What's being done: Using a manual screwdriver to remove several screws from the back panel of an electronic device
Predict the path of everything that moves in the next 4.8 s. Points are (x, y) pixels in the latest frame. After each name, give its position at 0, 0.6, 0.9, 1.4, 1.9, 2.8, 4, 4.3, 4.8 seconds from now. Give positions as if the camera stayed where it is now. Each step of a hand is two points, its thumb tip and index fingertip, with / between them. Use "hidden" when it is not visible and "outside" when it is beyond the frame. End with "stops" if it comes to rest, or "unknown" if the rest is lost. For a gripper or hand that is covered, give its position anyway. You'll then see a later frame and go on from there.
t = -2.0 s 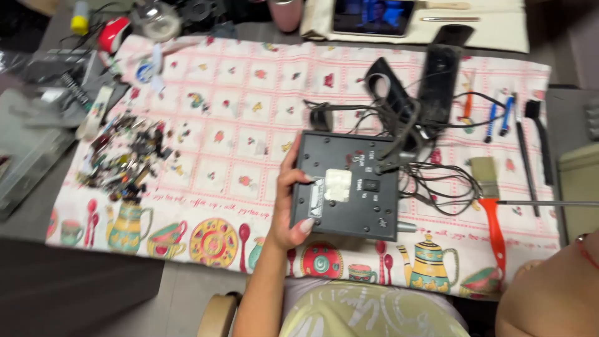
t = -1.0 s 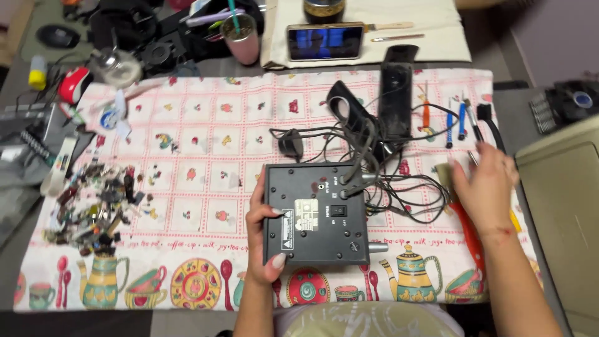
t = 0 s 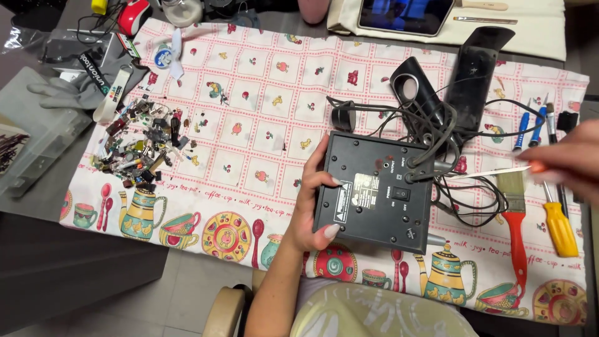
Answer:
small orange-handled screwdriver: (529, 168) (480, 202) (490, 198) (486, 227) (437, 218) (421, 229) (424, 221) stops
right hand: (537, 176)/(517, 155) (466, 208)/(465, 188) (467, 208)/(461, 191) (482, 217)/(465, 210) (445, 215)/(490, 212) (456, 243)/(461, 222) (445, 208)/(472, 217) (426, 206)/(474, 213) (428, 216)/(454, 205)

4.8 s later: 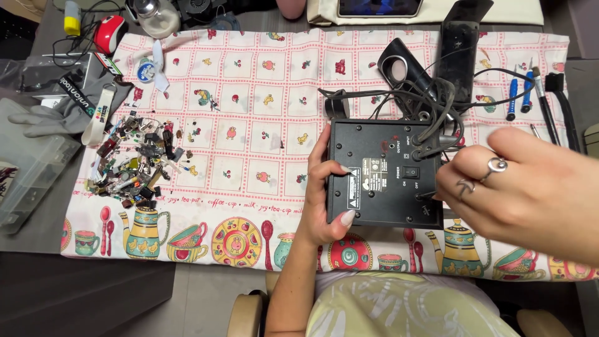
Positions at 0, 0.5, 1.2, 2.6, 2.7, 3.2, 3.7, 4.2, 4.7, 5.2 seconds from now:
left hand: (351, 210)/(346, 172) (349, 212)/(343, 174) (350, 211)/(344, 174) (350, 209)/(344, 176) (352, 211)/(345, 175) (349, 210)/(341, 177) (361, 216)/(353, 180) (354, 207)/(352, 172) (345, 196)/(346, 164) (380, 227)/(355, 198)
right hand: (434, 191)/(458, 176) (456, 193)/(483, 207) (501, 189)/(494, 210) (467, 191)/(469, 220) (471, 192)/(468, 219) (490, 187)/(484, 214) (459, 192)/(466, 218) (469, 209)/(496, 208) (450, 195)/(479, 212) (473, 180)/(487, 212)

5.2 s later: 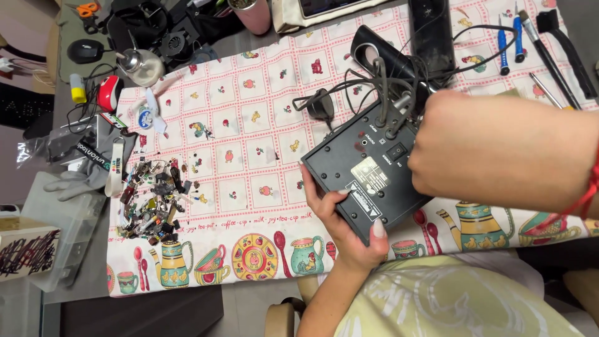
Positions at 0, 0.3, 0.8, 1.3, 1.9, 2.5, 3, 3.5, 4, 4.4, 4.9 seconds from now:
black box-shaped speaker unit: (372, 171) (375, 169) (387, 175) (377, 171) (370, 164) (364, 159) (364, 163) (363, 163) (363, 159) stops
large yellow-handled screwdriver: (552, 100) (552, 100) (552, 100) (552, 100) (552, 100) (552, 100) (552, 100) outside (560, 117) (490, 138) (465, 135)
small orange-handled screwdriver: hidden (429, 162) (432, 158) hidden hidden (399, 190) (554, 134) (556, 150) (556, 150) hidden hidden
left hand: (374, 221)/(346, 196) (376, 222)/(347, 196) (409, 232)/(366, 207) (392, 229)/(361, 205) (349, 208)/(338, 177) (314, 195)/(322, 162) (339, 204)/(327, 184) (339, 206)/(326, 185) (335, 205)/(322, 181) (335, 202)/(325, 179) (335, 200)/(327, 178)
right hand: (464, 152)/(486, 183) (454, 149)/(480, 154) (446, 140)/(485, 136) (489, 148)/(493, 184) (478, 144)/(482, 160) (420, 167)/(442, 162) (551, 152)/(556, 135) (586, 146)/outside unknown

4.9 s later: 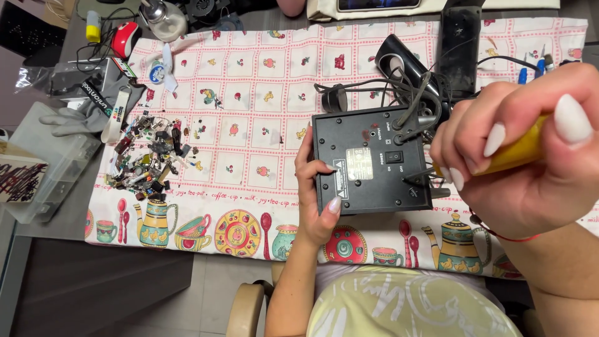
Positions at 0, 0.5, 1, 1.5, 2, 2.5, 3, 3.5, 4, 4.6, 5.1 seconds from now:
large yellow-handled screwdriver: (487, 158) (492, 182) (446, 153) (373, 152) (392, 171) (364, 161) (455, 168) hidden (518, 101) (517, 97) (481, 95)
right hand: (561, 110)/(514, 133) (536, 168)/(505, 190) (530, 123)/(480, 159) (497, 171)/(493, 201) (498, 151)/(456, 143) (522, 161)/(497, 178) (571, 151)/(520, 124) outside/(584, 226) (593, 15)/(523, 80) (502, 130)/(514, 154) (533, 41)/(480, 95)

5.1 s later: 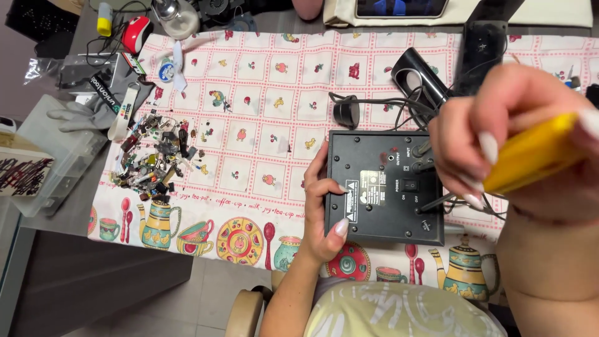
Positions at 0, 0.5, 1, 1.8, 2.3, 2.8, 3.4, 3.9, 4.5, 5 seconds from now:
black box-shaped speaker unit: (385, 187) (385, 184) (386, 187) (387, 190) (385, 189) (385, 189) (386, 202) (386, 188) (383, 186) (361, 200)
large yellow-handled screwdriver: (510, 166) (508, 207) (440, 209) (479, 220) (450, 244) (531, 219) (535, 196) (523, 192) (529, 216) (531, 221)
left hand: (342, 218)/(342, 192) (343, 215)/(343, 190) (345, 218)/(344, 192) (344, 222)/(342, 196) (343, 220)/(343, 192) (344, 222)/(341, 196) (342, 235)/(342, 207) (351, 243)/(343, 193) (346, 242)/(338, 166) (337, 260)/(330, 189)
right hand: (578, 122)/(506, 154) (543, 204)/(533, 208) (580, 226)/(561, 249) outside/(555, 219) outside/(573, 276) outside/(555, 192) (544, 129)/(535, 185) (521, 204)/(523, 183) (535, 242)/(535, 218) (543, 241)/(531, 211)

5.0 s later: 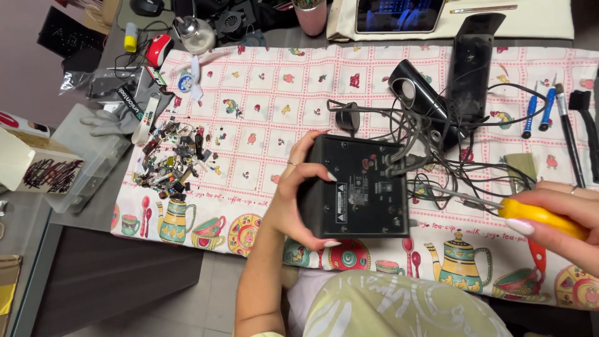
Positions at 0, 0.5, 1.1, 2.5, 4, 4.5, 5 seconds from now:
black box-shaped speaker unit: (356, 186) (352, 187) (352, 173) (358, 168) (363, 165) stops
large yellow-handled screwdriver: (513, 210) (470, 219) (473, 218) (474, 229) (482, 225) (479, 244) (471, 241)
left hand: (336, 239)/(329, 177) (321, 232)/(328, 173) (318, 216)/(329, 158) (330, 215)/(339, 157) (336, 215)/(346, 158) (341, 217)/(352, 159) (338, 212)/(347, 157)
right hand: (524, 227)/(513, 201) (486, 233)/(475, 213) (483, 232)/(490, 223) (466, 237)/(508, 250) (471, 232)/(511, 258) (475, 257)/(511, 261) (480, 241)/(511, 235)

